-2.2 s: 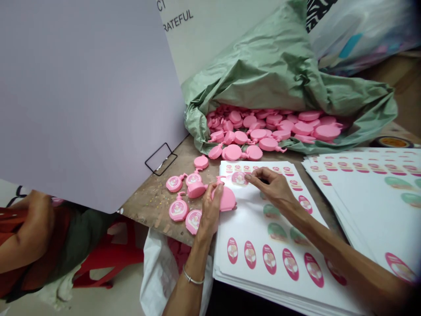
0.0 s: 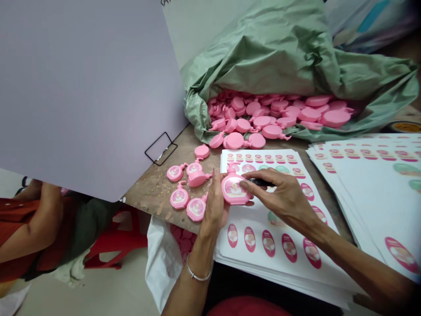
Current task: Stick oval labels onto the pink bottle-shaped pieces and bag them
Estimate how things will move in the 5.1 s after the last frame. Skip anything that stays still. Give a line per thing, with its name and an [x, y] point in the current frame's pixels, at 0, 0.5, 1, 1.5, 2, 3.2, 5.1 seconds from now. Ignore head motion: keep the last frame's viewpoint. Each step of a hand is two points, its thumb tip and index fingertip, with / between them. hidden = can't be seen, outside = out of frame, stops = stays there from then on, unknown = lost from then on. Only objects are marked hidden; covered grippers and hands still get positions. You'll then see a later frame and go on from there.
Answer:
black tweezers: [261, 182] [255, 161] [244, 136] [249, 163] [269, 163] [279, 167] [207, 134]
pink bottle-shaped piece: hidden [235, 197] [196, 176] [190, 177] [190, 177] [190, 177] hidden
pink bottle-shaped piece: [234, 140] [234, 140] [231, 141] [234, 176] [235, 179] [246, 174] hidden
right hand: [242, 183]/[242, 180] [242, 175]/[251, 149] [234, 143]/[240, 138] [253, 169]/[245, 161] [263, 163]/[262, 164] [260, 166]/[254, 165] [206, 150]/[200, 142]

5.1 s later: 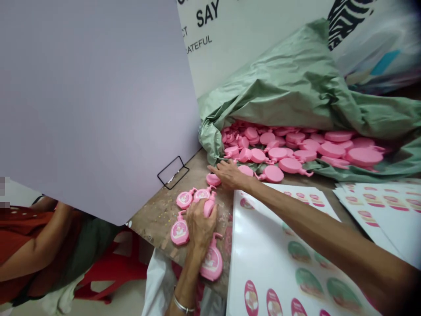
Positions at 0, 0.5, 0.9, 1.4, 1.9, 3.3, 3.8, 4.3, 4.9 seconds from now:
black tweezers: [220, 162] [237, 174] [260, 225] [271, 199] [264, 203] [280, 188] [291, 225] stops
pink bottle-shaped piece: hidden [188, 210] [181, 199] stops
pink bottle-shaped piece: [213, 179] [226, 181] [262, 244] [242, 212] [242, 212] [241, 216] [253, 225] stops
pink bottle-shaped piece: [211, 262] [217, 243] [199, 227] stops
pink bottle-shaped piece: hidden [206, 221] [196, 205] stops
right hand: [219, 179]/[213, 170] [229, 194]/[224, 173] [276, 251]/[258, 228] [267, 197]/[267, 198] [258, 201]/[260, 203] [263, 179]/[268, 188] [268, 224]/[261, 218] [270, 224]/[264, 219] [270, 224]/[266, 219]

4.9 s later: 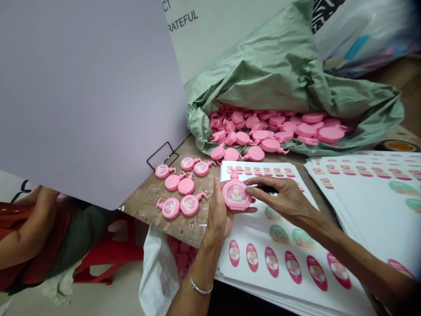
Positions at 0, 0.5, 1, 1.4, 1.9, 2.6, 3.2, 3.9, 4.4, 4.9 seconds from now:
black tweezers: [266, 189] [277, 201] [316, 263] hidden [382, 282] [266, 148] [264, 146] [336, 238] outside outside
pink bottle-shaped piece: [237, 195] [239, 201] [246, 226] [251, 267] [260, 267] [176, 182] [171, 206] stops
pink bottle-shaped piece: [255, 154] [255, 154] [255, 154] [255, 154] [255, 154] [255, 153] [256, 153] [236, 217] [231, 217] [225, 208]
white sheet of oval labels: [275, 230] [275, 230] [275, 230] [275, 230] [275, 230] [275, 230] [275, 230] [273, 221] [384, 217] outside
left hand: [218, 177]/[240, 180] [218, 183]/[245, 186] [213, 218]/[251, 214] [200, 277]/[269, 267] outside/[285, 283] [185, 177]/[176, 171] [235, 200]/[229, 191] [251, 213]/[243, 206] [248, 206]/[237, 200] [236, 197]/[233, 198]
right hand: [246, 189]/[244, 188] [254, 201]/[250, 196] [275, 260]/[264, 237] unknown

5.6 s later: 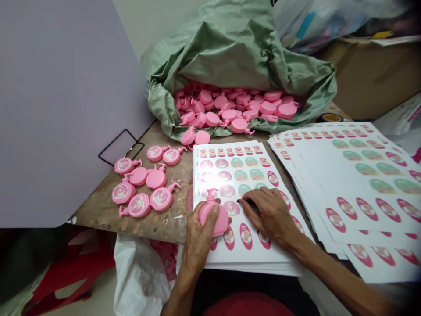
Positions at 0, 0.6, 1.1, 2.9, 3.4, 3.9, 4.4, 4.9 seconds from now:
black tweezers: [249, 203] [248, 204] [252, 206] [243, 185] [222, 135] [222, 112] [230, 195] [229, 204]
pink bottle-shaped piece: [213, 219] [215, 217] [215, 212] [213, 210] [169, 188] [170, 175] stops
pink bottle-shaped piece: [202, 138] [202, 138] [202, 138] [202, 138] [202, 138] [208, 115] [192, 189] [202, 188]
left hand: [219, 206]/[218, 203] [221, 203]/[220, 201] [194, 196]/[211, 192] [217, 206]/[211, 196] [165, 179]/[164, 179] [191, 170]/[195, 171] [194, 180]/[197, 178] [205, 180]/[205, 177]
right hand: [244, 200]/[244, 202] [239, 205]/[245, 205] [234, 205]/[228, 200] [228, 199]/[229, 181] [212, 139]/[219, 138] [207, 114]/[218, 126] [225, 193]/[226, 195] [223, 203]/[225, 206]

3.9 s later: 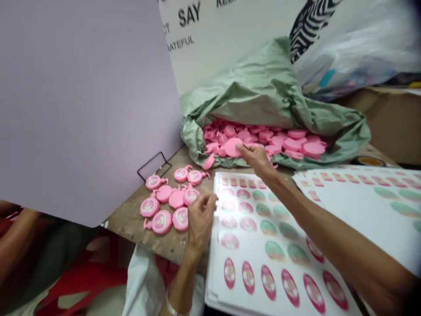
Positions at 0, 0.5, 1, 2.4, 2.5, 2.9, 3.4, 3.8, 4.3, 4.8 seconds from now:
black tweezers: [247, 147] [252, 227] [250, 238] [263, 221] [263, 221] [263, 220] [249, 206] [223, 161] [224, 162] [266, 219]
pink bottle-shaped piece: [234, 147] [215, 214] [224, 215] [235, 221] [235, 221] [235, 221] [236, 219] [170, 192] [183, 179] [183, 179]
pink bottle-shaped piece: [209, 162] [209, 162] [209, 162] [209, 162] [209, 162] [209, 162] [209, 162] [213, 166] [211, 176] [236, 225]
left hand: [217, 195]/[220, 197] [219, 205]/[221, 204] [228, 207]/[227, 204] [216, 200]/[237, 202] [216, 200]/[237, 202] [216, 199]/[239, 202] [225, 210]/[223, 205] [174, 186]/[170, 182] [214, 186]/[208, 177] [237, 210]/[236, 209]
right hand: [234, 148]/[243, 159] [247, 224]/[248, 227] [244, 234]/[246, 239] [248, 220]/[243, 213] [248, 220]/[243, 212] [247, 221]/[243, 213] [239, 214]/[249, 189] [215, 166]/[225, 164] [215, 172]/[221, 173] [262, 218]/[262, 219]

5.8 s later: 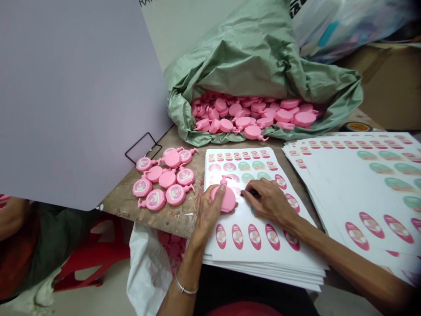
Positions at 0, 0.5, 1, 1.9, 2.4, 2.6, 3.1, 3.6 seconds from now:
black tweezers: [251, 192] [252, 189] [252, 190] [249, 193] [247, 193] [247, 192] [254, 157] [254, 128]
pink bottle-shaped piece: [224, 198] [224, 198] [224, 197] [223, 195] [223, 195] [224, 196] [192, 191] [162, 173]
right hand: [245, 191]/[248, 194] [242, 191]/[249, 191] [239, 190]/[235, 185] [235, 193]/[231, 187] [234, 192]/[230, 186] [234, 191]/[232, 185] [239, 161]/[246, 152] [242, 139]/[252, 131]

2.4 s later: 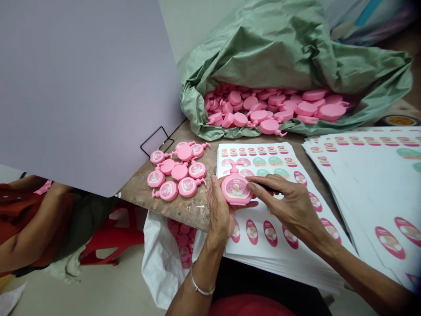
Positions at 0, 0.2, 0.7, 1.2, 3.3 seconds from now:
black tweezers: [263, 187] [263, 186] [270, 152] [272, 122] [266, 171]
pink bottle-shaped piece: [236, 189] [237, 190] [204, 184] [175, 165] [175, 165]
pink bottle-shaped piece: [269, 126] [269, 126] [269, 126] [263, 124] [227, 169]
left hand: [214, 174]/[237, 173] [225, 175]/[238, 174] [204, 170]/[204, 172] [200, 157]/[202, 158] [224, 153]/[231, 156]
right hand: [249, 186]/[245, 180] [249, 185]/[247, 179] [254, 156]/[262, 147] [258, 133]/[269, 125] [251, 171]/[249, 167]

